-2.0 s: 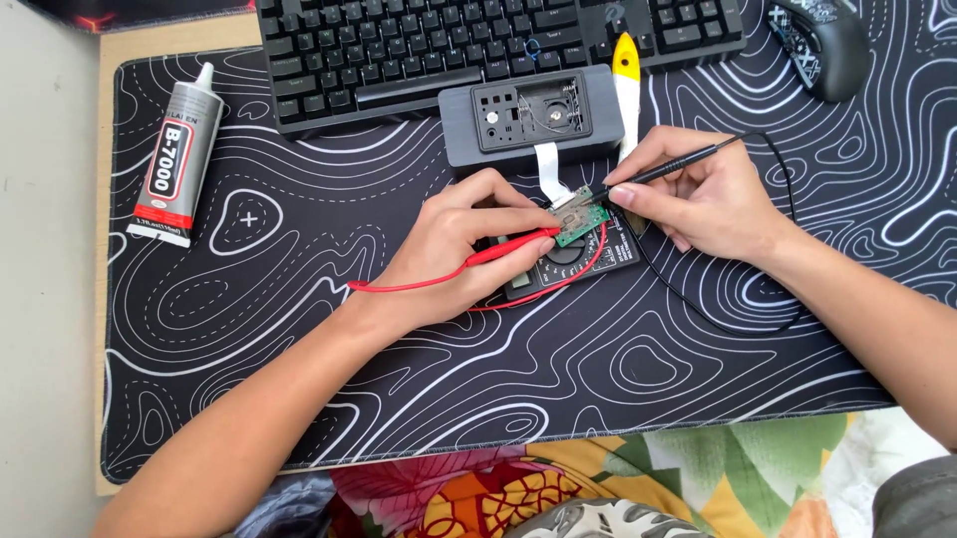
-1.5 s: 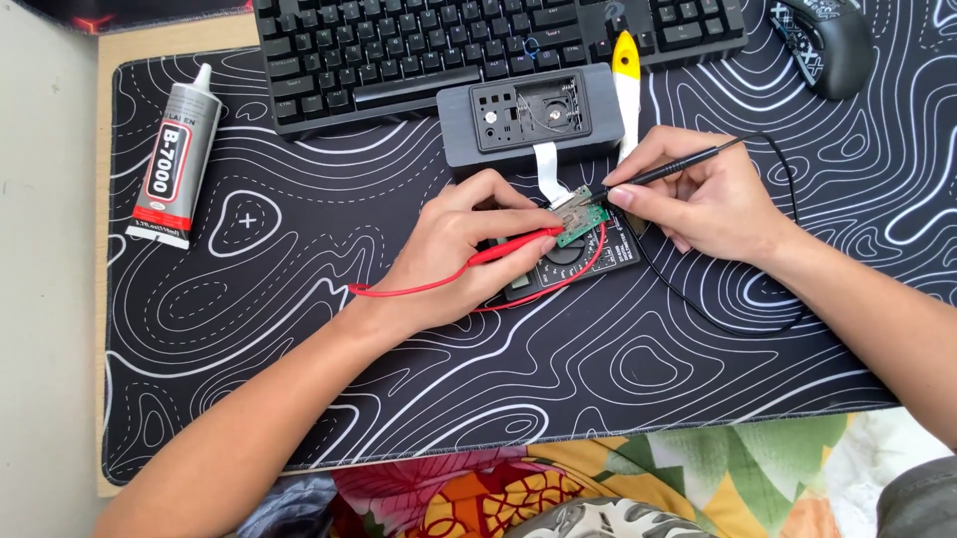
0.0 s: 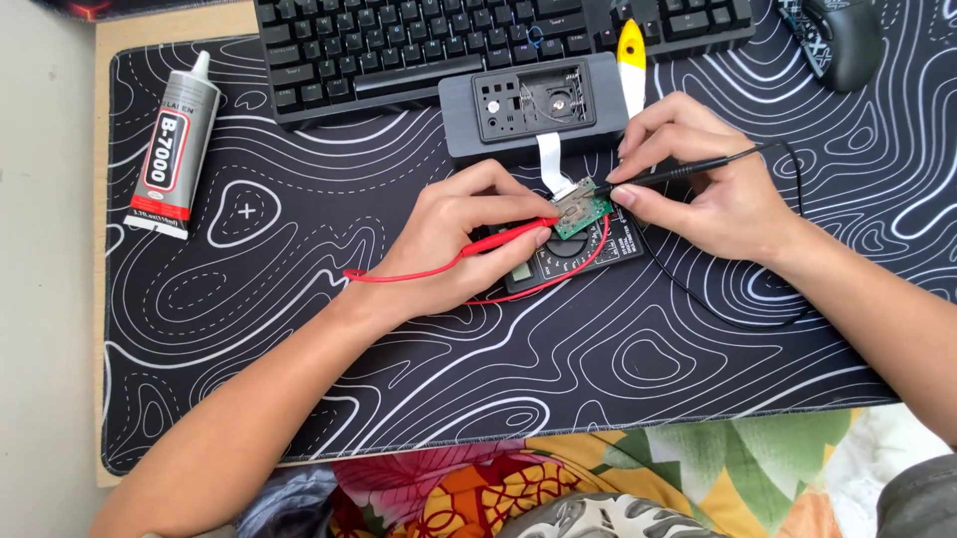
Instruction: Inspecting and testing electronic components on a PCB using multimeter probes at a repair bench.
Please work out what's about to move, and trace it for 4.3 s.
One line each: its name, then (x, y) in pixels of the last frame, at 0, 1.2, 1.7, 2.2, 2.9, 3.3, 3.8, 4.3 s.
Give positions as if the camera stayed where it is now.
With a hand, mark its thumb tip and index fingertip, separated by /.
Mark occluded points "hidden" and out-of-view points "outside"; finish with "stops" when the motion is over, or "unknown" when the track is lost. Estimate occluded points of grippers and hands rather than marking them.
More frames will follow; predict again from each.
black multimeter probe: (670, 172) (826, 10) (828, 11) (798, 35) (787, 34) (784, 57) (684, 122) (667, 183)
black patterned computer mouse: (834, 34) (810, 6) (809, 8) (784, 27) (779, 29) (821, 71) stops
right hand: (620, 200)/(625, 185) (825, 25)/outside (822, 23)/outside (800, 55)/outside (803, 56)/(783, 2) (757, 53)/(753, 25) (667, 142)/(644, 130) (630, 205)/(618, 184)

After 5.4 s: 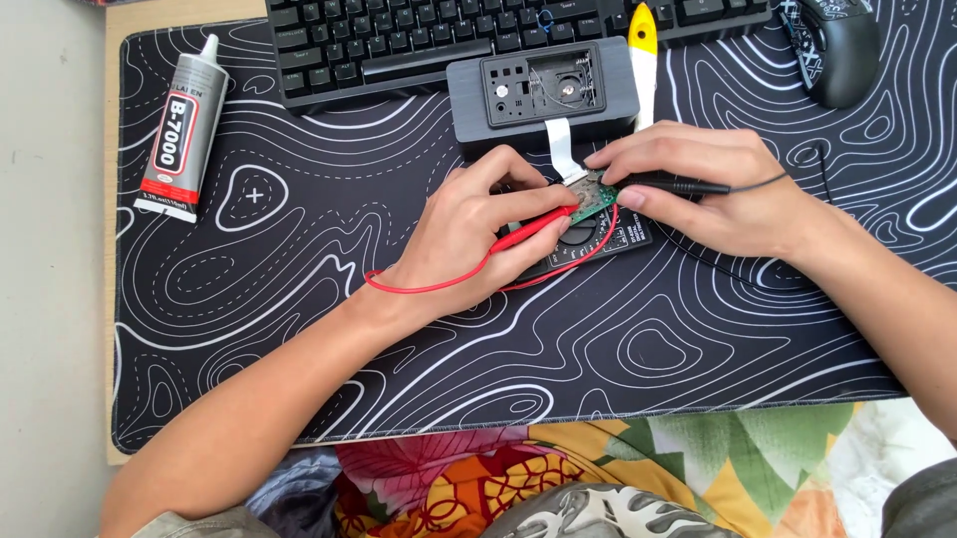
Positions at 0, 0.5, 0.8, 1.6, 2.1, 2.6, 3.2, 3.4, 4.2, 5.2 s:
red multimeter probe: (528, 230) (529, 232) (538, 233) (520, 232) (518, 238) (518, 239) (519, 241) (520, 240) (518, 240) (524, 251)
black multimeter probe: (665, 181) (707, 121) hidden hidden (687, 165) (671, 204) (682, 217) (683, 208) (685, 190) (684, 194)
black digital multimeter: (580, 242) (580, 242) (607, 240) (573, 241) stops
left hand: (559, 227)/(576, 200) (560, 232)/(579, 205) (568, 233)/(581, 208) (554, 228)/(567, 202) (547, 238)/(562, 216) stops
right hand: (629, 200)/(614, 181) (676, 183)/(631, 158) (610, 267)/(601, 151) (589, 274)/(591, 170) (714, 164)/(637, 153) (700, 190)/(633, 205) (636, 229)/(626, 205) (635, 220)/(624, 199) (633, 205)/(625, 191) (635, 209)/(628, 194)

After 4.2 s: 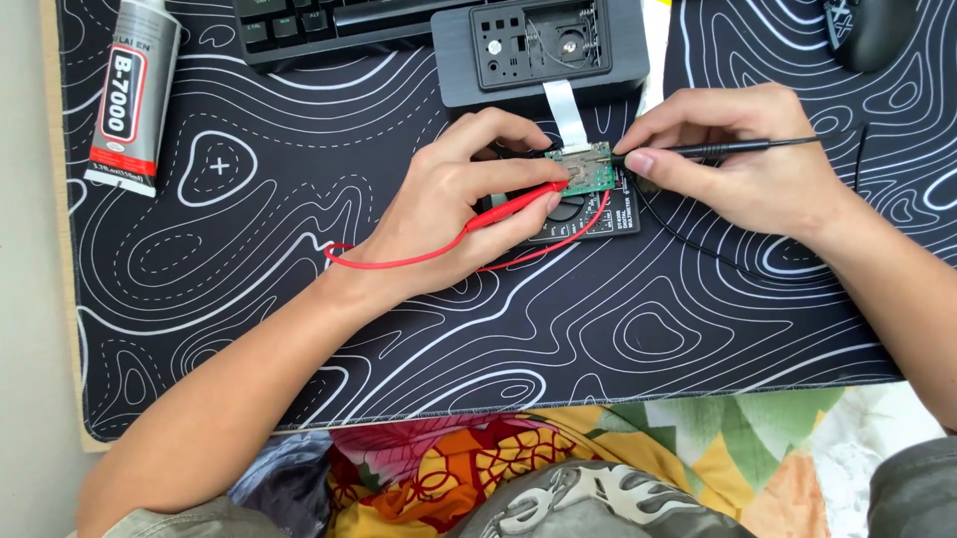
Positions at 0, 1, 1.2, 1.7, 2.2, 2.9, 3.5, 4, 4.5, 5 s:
black multimeter probe: (697, 149) (696, 154) (697, 155) (698, 153) (695, 160) (691, 137) (699, 151) (667, 168) (682, 170) (687, 147)
small green circuit board: (583, 170) (586, 171) (587, 170) (589, 172) (584, 174) (589, 171) (604, 166) (587, 171) (592, 169) (595, 168)
left hand: (547, 200)/(563, 176) (555, 204)/(569, 178) (555, 204)/(570, 176) (552, 201)/(567, 178) (553, 204)/(566, 179) (556, 203)/(569, 175) (566, 198)/(584, 172) (550, 210)/(572, 174) (556, 211)/(574, 176) (560, 204)/(573, 172)
right hand: (638, 165)/(631, 149) (641, 170)/(635, 153) (641, 171)/(634, 154) (642, 171)/(637, 154) (639, 174)/(632, 151) (640, 163)/(634, 142) (648, 169)/(634, 146) (629, 185)/(617, 154) (630, 183)/(620, 158) (634, 170)/(623, 152)

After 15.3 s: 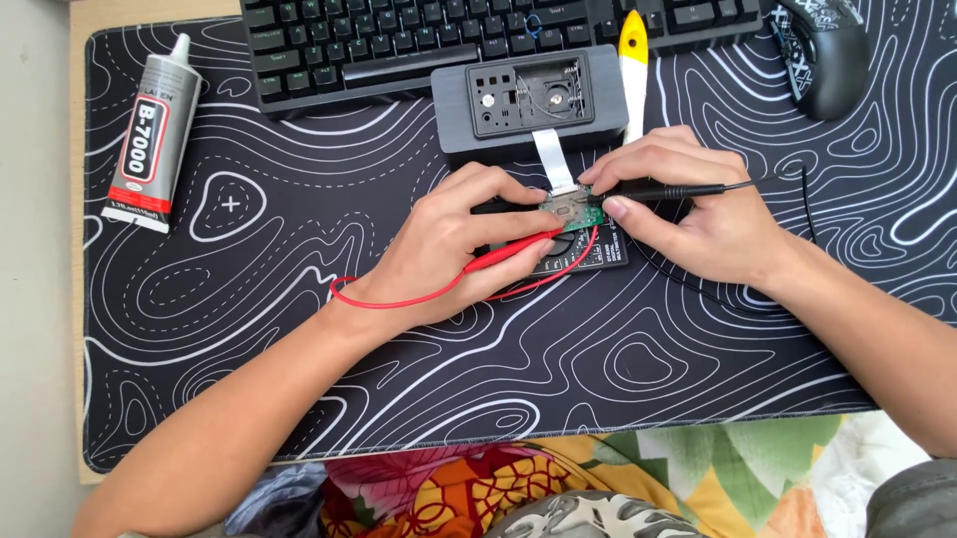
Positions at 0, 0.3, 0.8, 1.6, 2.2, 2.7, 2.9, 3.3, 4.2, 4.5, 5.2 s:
black multimeter probe: (661, 191) (658, 198) (662, 201) (658, 201) (662, 202) (664, 202) (665, 201) (662, 200) (669, 196) (669, 195) (680, 191)
left hand: (544, 248)/(558, 222) (541, 248)/(555, 221) (544, 244)/(562, 217) (535, 247)/(548, 221) (543, 242)/(556, 217) (545, 242)/(561, 216) (547, 241)/(563, 215) (546, 239)/(562, 214) (541, 238)/(557, 214) (542, 237)/(557, 216) (555, 233)/(574, 209)
right hand: (612, 205)/(601, 191) (612, 210)/(601, 194) (617, 219)/(606, 203) (608, 213)/(599, 203) (612, 213)/(602, 200) (614, 213)/(605, 201) (615, 213)/(607, 200) (614, 210)/(605, 198) (618, 208)/(609, 195) (618, 208)/(610, 192) (631, 205)/(621, 191)

